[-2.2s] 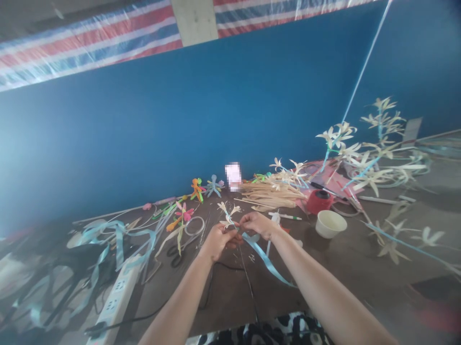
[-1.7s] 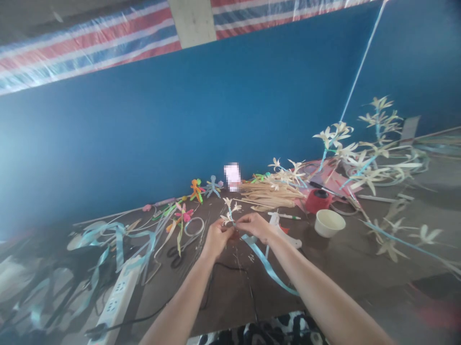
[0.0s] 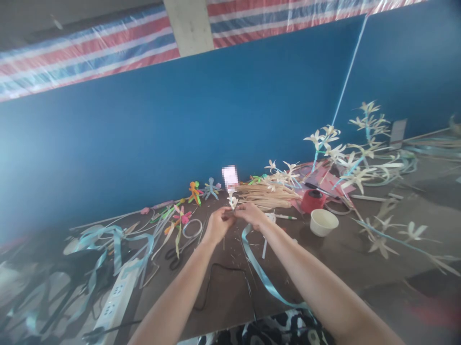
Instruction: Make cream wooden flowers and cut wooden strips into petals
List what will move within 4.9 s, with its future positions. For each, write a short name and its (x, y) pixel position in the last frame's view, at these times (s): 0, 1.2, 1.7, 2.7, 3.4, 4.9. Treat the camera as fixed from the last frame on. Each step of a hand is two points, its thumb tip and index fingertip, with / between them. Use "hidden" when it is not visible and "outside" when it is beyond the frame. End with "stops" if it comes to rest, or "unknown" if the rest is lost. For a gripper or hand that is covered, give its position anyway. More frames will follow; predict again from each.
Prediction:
cream wooden flower sprig: (233, 204) (232, 207) (232, 207) (221, 207) (225, 211) (227, 211)
white hot glue gun: (271, 219) (271, 219) (271, 219) (271, 219) (265, 224) (253, 228)
left hand: (235, 220)/(234, 211) (235, 216)/(232, 217) (236, 217)/(234, 218) (223, 213)/(222, 215) (229, 218)/(228, 221) (231, 218)/(230, 221)
right hand: (235, 214)/(236, 216) (239, 217)/(238, 218) (239, 218)/(239, 219) (280, 235)/(281, 224) (269, 228)/(262, 229) (258, 234)/(255, 244)

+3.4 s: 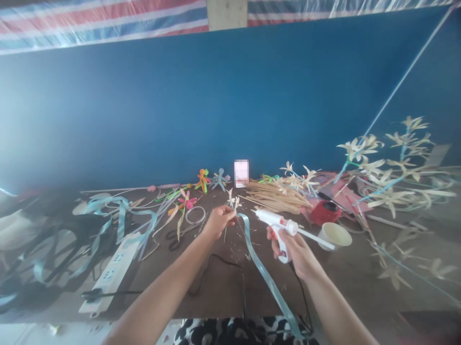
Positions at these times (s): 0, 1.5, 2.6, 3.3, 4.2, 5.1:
light blue satin ribbon: (264, 273) (266, 276) (265, 270) (265, 273) (269, 275) (275, 280)
white hot glue gun: (279, 227) (267, 229) (292, 231) (287, 228) stops
right hand: (281, 231)/(272, 230) (267, 235)/(260, 244) (293, 241)/(292, 231) (253, 217)/(249, 206) (240, 215)/(241, 212) (239, 212)/(239, 213)

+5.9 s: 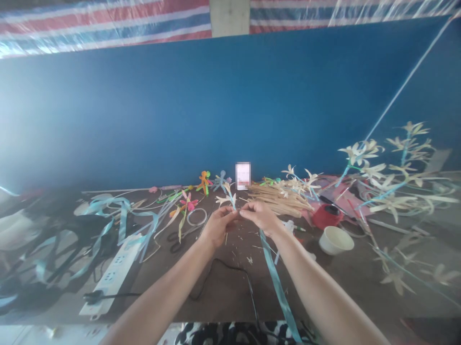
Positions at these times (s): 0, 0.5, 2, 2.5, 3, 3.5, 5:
light blue satin ribbon: (275, 277) (271, 278) (260, 278) (263, 277) stops

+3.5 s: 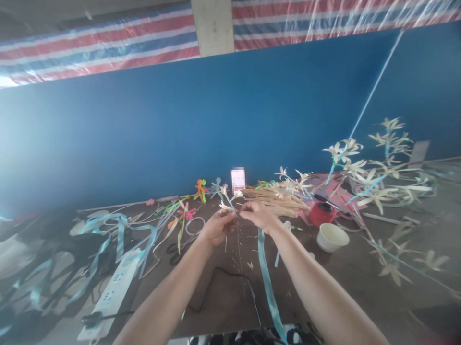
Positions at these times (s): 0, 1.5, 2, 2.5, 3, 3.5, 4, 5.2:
light blue satin ribbon: (267, 281) (265, 284) (263, 283) (265, 284) (268, 277) (268, 276) (268, 275) (277, 285)

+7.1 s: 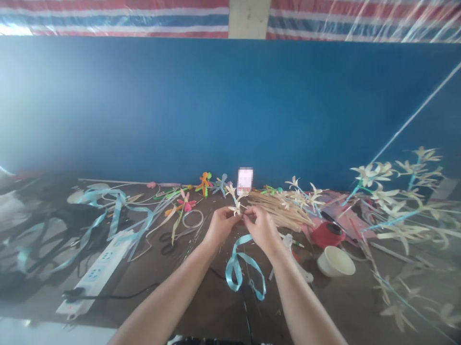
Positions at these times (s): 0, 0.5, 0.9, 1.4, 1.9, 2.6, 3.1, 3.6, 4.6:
left hand: (242, 214)/(241, 214) (239, 217)/(237, 218) (238, 220)/(239, 220) (239, 222)/(238, 223) (240, 218)/(237, 221) (239, 217)/(240, 219) (239, 222)/(242, 220) (239, 220)/(237, 220) (243, 224)/(239, 224)
right hand: (247, 217)/(245, 216) (242, 220)/(241, 222) (239, 224)/(239, 225) (242, 225)/(241, 226) (242, 222)/(241, 225) (243, 222)/(242, 223) (241, 223)/(239, 227) (240, 222)/(239, 226) (244, 223)/(241, 228)

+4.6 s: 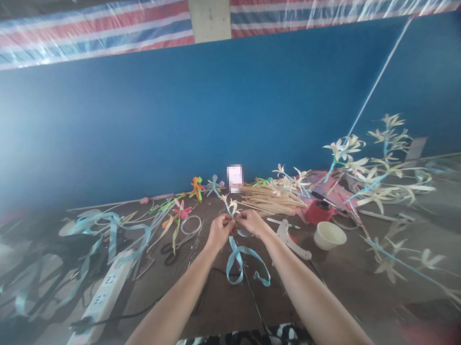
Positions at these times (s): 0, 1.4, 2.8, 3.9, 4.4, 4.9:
cream wooden flower sprig: (231, 208) (218, 209) (225, 207) (222, 205) (230, 203) (229, 202)
white hot glue gun: (286, 235) (281, 232) (258, 233) (285, 231) (290, 231) (290, 231)
left hand: (237, 221)/(234, 222) (225, 217)/(226, 217) (234, 220)/(236, 217) (230, 215)/(231, 213) (239, 216)/(241, 213) (233, 215)/(238, 216)
right hand: (239, 220)/(237, 224) (282, 239)/(276, 233) (261, 244)/(256, 257) (291, 241)/(292, 232) (254, 218)/(250, 205) (240, 215)/(238, 217)

